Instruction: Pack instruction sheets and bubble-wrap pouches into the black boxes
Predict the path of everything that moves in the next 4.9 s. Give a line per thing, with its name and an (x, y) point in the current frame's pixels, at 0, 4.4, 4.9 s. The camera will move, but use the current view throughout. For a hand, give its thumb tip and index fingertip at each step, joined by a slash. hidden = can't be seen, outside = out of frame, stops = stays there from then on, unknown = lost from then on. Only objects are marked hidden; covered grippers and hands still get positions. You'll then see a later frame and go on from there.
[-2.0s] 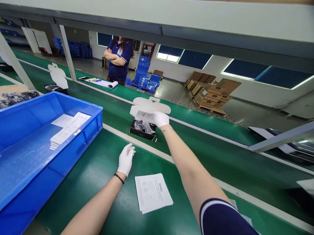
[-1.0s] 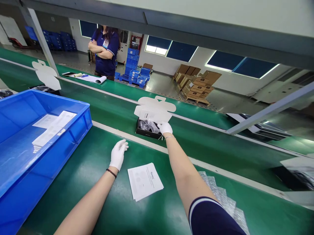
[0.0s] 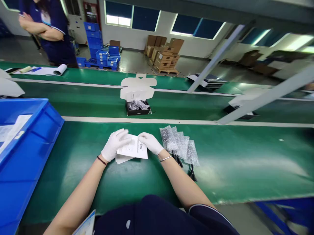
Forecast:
white instruction sheet: (133, 148) (110, 130) (109, 130)
bubble-wrap pouch with cable: (168, 138) (122, 118) (79, 99)
left hand: (126, 141)/(129, 138) (98, 126)/(101, 132) (94, 127)/(99, 127)
right hand: (140, 138)/(138, 140) (130, 116)/(130, 112) (95, 97)/(96, 97)

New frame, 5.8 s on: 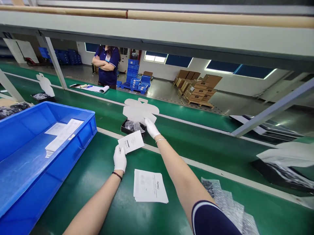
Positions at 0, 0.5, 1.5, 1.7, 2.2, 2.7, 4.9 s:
white instruction sheet: (131, 142) (144, 119) (157, 123) (160, 124) (172, 128) stops
white instruction sheet: (150, 186) (150, 186) (150, 186) (150, 186) (149, 182) (157, 188) hidden
bubble-wrap pouch with cable: (212, 190) (212, 190) (212, 190) (212, 190) (212, 190) (212, 190) (174, 162)
left hand: (123, 147)/(124, 145) (126, 147)/(123, 142) (127, 149)/(126, 143) (128, 149)/(127, 144) (130, 152)/(132, 146) (155, 186)/(161, 187) unknown
right hand: (141, 122)/(140, 119) (153, 119)/(151, 118) (165, 123)/(165, 123) (167, 125)/(168, 122) (159, 181)/(156, 176) (179, 187)/(174, 188) (174, 168)/(173, 166)

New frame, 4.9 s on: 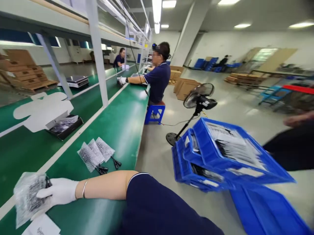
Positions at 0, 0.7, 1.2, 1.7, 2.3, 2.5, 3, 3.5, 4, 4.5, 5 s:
white instruction sheet: (43, 227) (43, 227) (43, 227) (43, 227) (43, 227) (43, 227) (43, 227) (43, 227) (43, 227) outside outside
bubble-wrap pouch with cable: (30, 196) (33, 194) (65, 172) outside outside outside outside outside stops
right hand: (30, 206)/(39, 195) (44, 201)/(43, 199) (54, 194)/(56, 190) outside unknown

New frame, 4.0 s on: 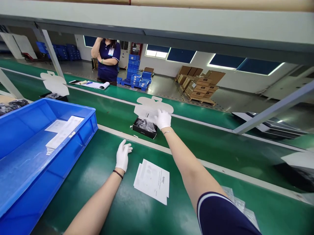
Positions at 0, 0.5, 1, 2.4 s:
white instruction sheet: (149, 115) (157, 119) stops
white instruction sheet: (153, 181) (151, 181) (168, 200) (197, 204)
bubble-wrap pouch with cable: (222, 202) (222, 202) (222, 202) (172, 171)
left hand: (127, 145)/(125, 141) (133, 149)/(133, 144) (157, 186)/(163, 187) (172, 184)/(173, 180)
right hand: (156, 117)/(157, 112) (155, 178)/(155, 164) (168, 183)/(167, 189) (176, 177)/(168, 167)

